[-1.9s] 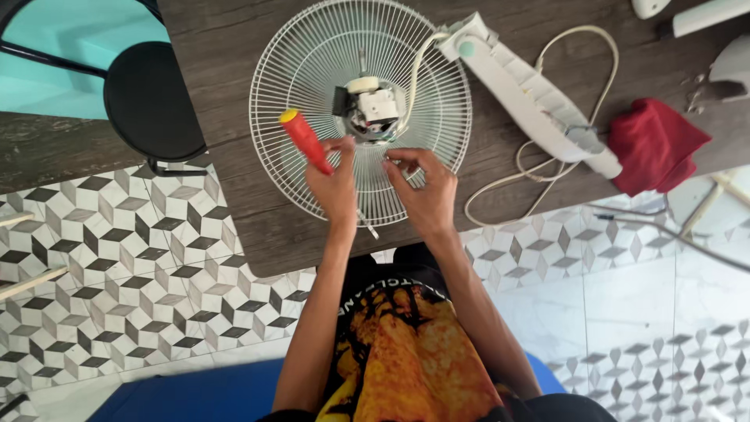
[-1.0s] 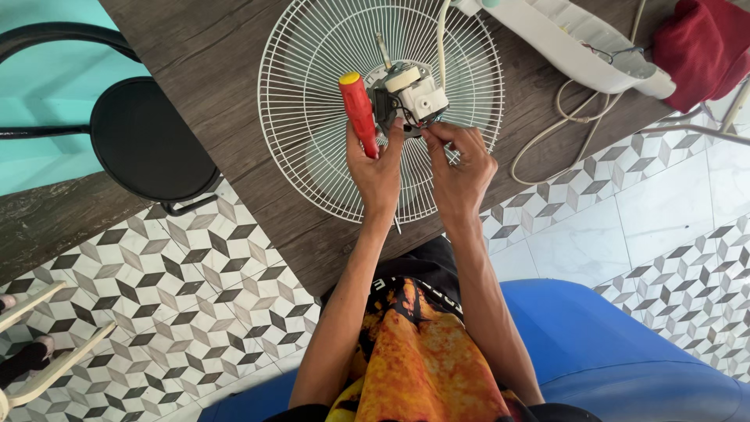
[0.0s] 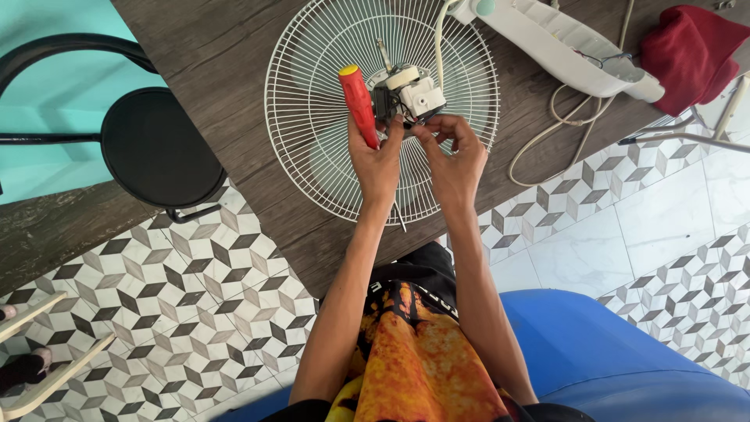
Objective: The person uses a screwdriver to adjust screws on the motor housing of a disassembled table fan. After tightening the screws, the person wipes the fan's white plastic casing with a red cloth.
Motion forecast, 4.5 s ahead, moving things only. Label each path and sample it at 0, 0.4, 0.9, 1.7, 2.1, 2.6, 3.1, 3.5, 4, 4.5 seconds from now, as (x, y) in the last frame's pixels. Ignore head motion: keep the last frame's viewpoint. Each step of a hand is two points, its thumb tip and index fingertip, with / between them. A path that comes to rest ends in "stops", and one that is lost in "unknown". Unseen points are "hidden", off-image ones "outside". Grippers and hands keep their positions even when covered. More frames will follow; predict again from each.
red screwdriver with yellow cap: (363, 118) (364, 119) (364, 121) (597, 154) (615, 170) (628, 172) (617, 164) (613, 171) (606, 171) (605, 175)
left hand: (401, 116)/(376, 96) (401, 118)/(378, 98) (399, 120)/(377, 103) (432, 135)/(431, 90) (435, 117)/(441, 75) (427, 111)/(440, 72) stops
right hand: (416, 127)/(429, 123) (427, 121)/(431, 121) (431, 122)/(435, 123) (619, 168)/(656, 137) (633, 187)/(677, 151) (650, 193)/(689, 160) (634, 183)/(682, 149) (622, 186)/(666, 158) (619, 185)/(667, 158) (612, 188)/(658, 162)

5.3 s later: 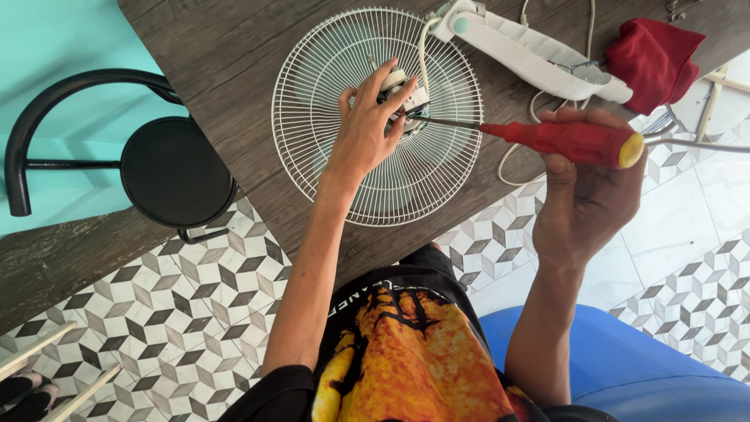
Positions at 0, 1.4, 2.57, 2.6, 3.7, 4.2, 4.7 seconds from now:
red screwdriver with yellow cap: (546, 138) (557, 140) (542, 226) (542, 222) (538, 208) (534, 205) (533, 132)
left hand: (405, 122)/(416, 83) (404, 123)/(414, 83) (435, 175)/(439, 158) (435, 174)/(437, 155) (404, 149)/(407, 121) stops
right hand: (554, 148)/(590, 122) (565, 153)/(602, 126) (445, 184)/(447, 171) (445, 183)/(444, 173) (455, 152)/(456, 151) (450, 148)/(452, 147) (438, 122)/(446, 120)

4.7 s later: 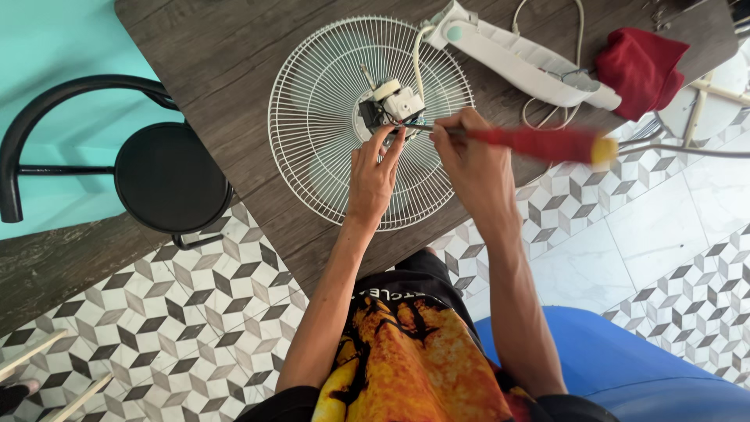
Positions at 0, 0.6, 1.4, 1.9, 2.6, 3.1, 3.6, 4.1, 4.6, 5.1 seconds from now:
red screwdriver with yellow cap: (527, 141) (485, 60) (462, 64) (438, 56) (456, 59) (472, 49) (461, 41) (482, 46) (499, 68) (472, 80)
fan motor with round white wire grille: (391, 111) (386, 105) (408, 129) (408, 129) (412, 124) (412, 129) (408, 125) (422, 144) (398, 108) (395, 104)
small black wired capacitor: (368, 114) (368, 114) hidden hidden hidden hidden hidden hidden (377, 91) (381, 79)
left hand: (403, 155)/(406, 129) (402, 144)/(402, 121) (490, 101)/(472, 67) (493, 83)/(448, 35) (502, 92)/(474, 42) (497, 102)/(475, 47) (499, 77)/(463, 57) (489, 81)/(470, 47) (392, 120)/(361, 76) (383, 120)/(371, 99)
right hand: (437, 132)/(444, 130) (414, 100)/(439, 110) (425, 127)/(430, 102) (419, 111)/(422, 91) (438, 118)/(436, 97) (440, 108)/(431, 95) (435, 94)/(440, 74) (498, 60)/outside (496, 77)/outside (450, 87)/(496, 41)

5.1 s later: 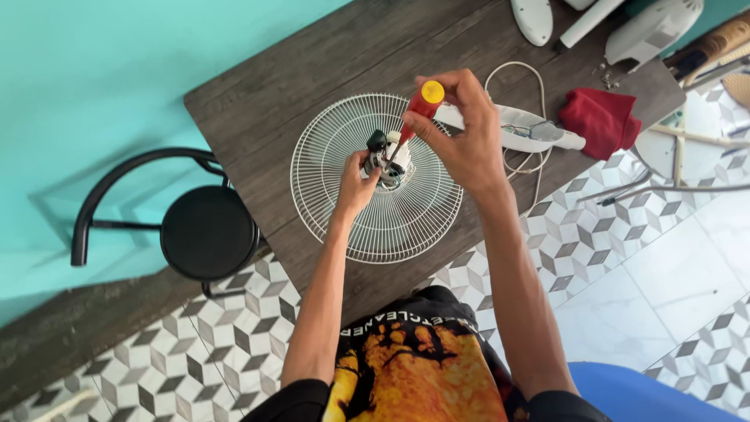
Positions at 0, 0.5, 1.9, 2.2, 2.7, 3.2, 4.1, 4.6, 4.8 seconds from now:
red screwdriver with yellow cap: (416, 116) (406, 120) (427, 130) (428, 141) (402, 143) (462, 165) (467, 169) (471, 165) (467, 157)
small black wired capacitor: (375, 141) (373, 146) (359, 150) (360, 154) (364, 156) (356, 158) (364, 160) stops
left hand: (380, 172)/(370, 158) (397, 186)/(368, 152) (393, 183)/(361, 147) (396, 185)/(363, 147) (398, 191)/(374, 156) stops
right hand: (403, 121)/(427, 93) (393, 124)/(406, 87) (415, 127)/(444, 116) (414, 143)/(427, 115) (392, 153)/(404, 125) (469, 150)/(491, 149) (472, 161)/(492, 155) (471, 148)/(498, 142) (466, 140)/(487, 130)

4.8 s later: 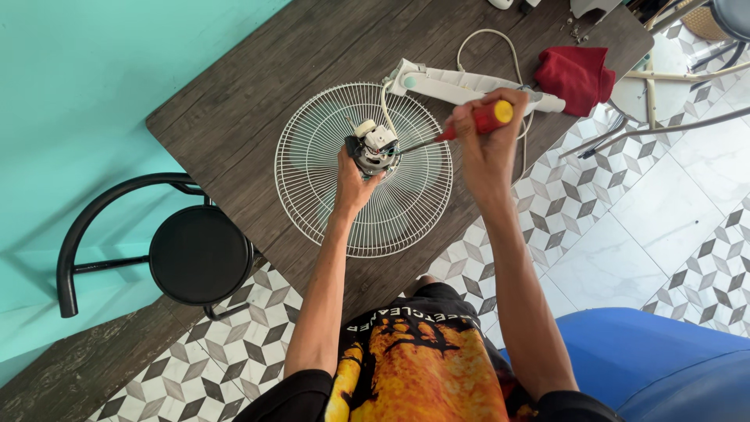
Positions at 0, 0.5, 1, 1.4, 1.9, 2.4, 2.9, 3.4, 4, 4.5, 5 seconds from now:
red screwdriver with yellow cap: (464, 127) (442, 113) (440, 134) (427, 138) (431, 140) (430, 142) (429, 146) (424, 135) (449, 141) (415, 167) (406, 168)
small black wired capacitor: (352, 145) (356, 144) (353, 152) (352, 151) (353, 153) (353, 153) (352, 155) (352, 156) (357, 155) (372, 165) (374, 165)
left hand: (385, 174)/(355, 138) (386, 174)/(361, 139) (389, 171)/(354, 145) (390, 167)/(353, 148) (389, 168)/(356, 150) (390, 168)/(355, 149) (390, 168)/(356, 150) (390, 169)/(356, 150) (383, 177)/(350, 144) (359, 169)/(358, 167) (339, 165)/(336, 160)
right hand: (461, 109)/(482, 95) (437, 107)/(454, 88) (443, 128)/(456, 105) (425, 133)/(441, 115) (428, 139)/(445, 119) (427, 138)/(443, 121) (425, 144)/(439, 123) (422, 137)/(431, 114) (459, 146)/(465, 126) (384, 175)/(404, 129) (383, 168)/(399, 147)

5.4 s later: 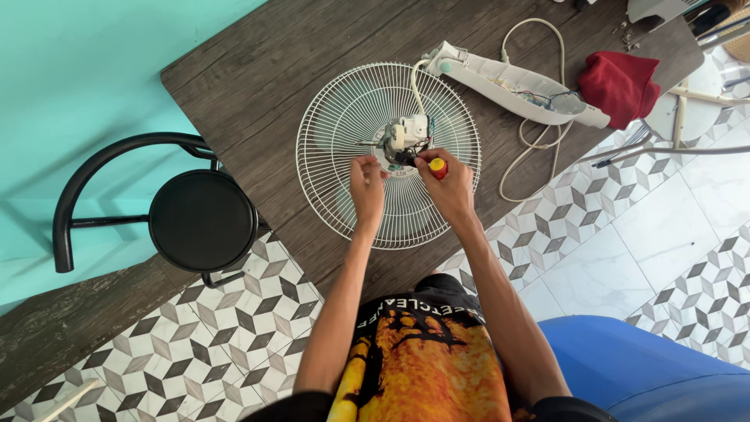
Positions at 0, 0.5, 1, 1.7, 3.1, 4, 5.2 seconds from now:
red screwdriver with yellow cap: (438, 171) (452, 170) (455, 170) (452, 167) (441, 173) (445, 168) (450, 159)
small black wired capacitor: (405, 157) (415, 167) (424, 167) (416, 165) (408, 168) (410, 169) (416, 162)
left hand: (376, 162)/(378, 159) (400, 163)/(412, 163) (412, 162)/(419, 164) (405, 159)/(404, 158) (398, 166)/(382, 154) (408, 166)/(381, 146) (409, 172)/(388, 157)
right hand: (417, 162)/(420, 158) (428, 165)/(429, 160) (426, 175)/(430, 156) (425, 169)/(435, 151) (413, 171)/(437, 168) (420, 163)/(434, 164) (422, 156)/(429, 154)

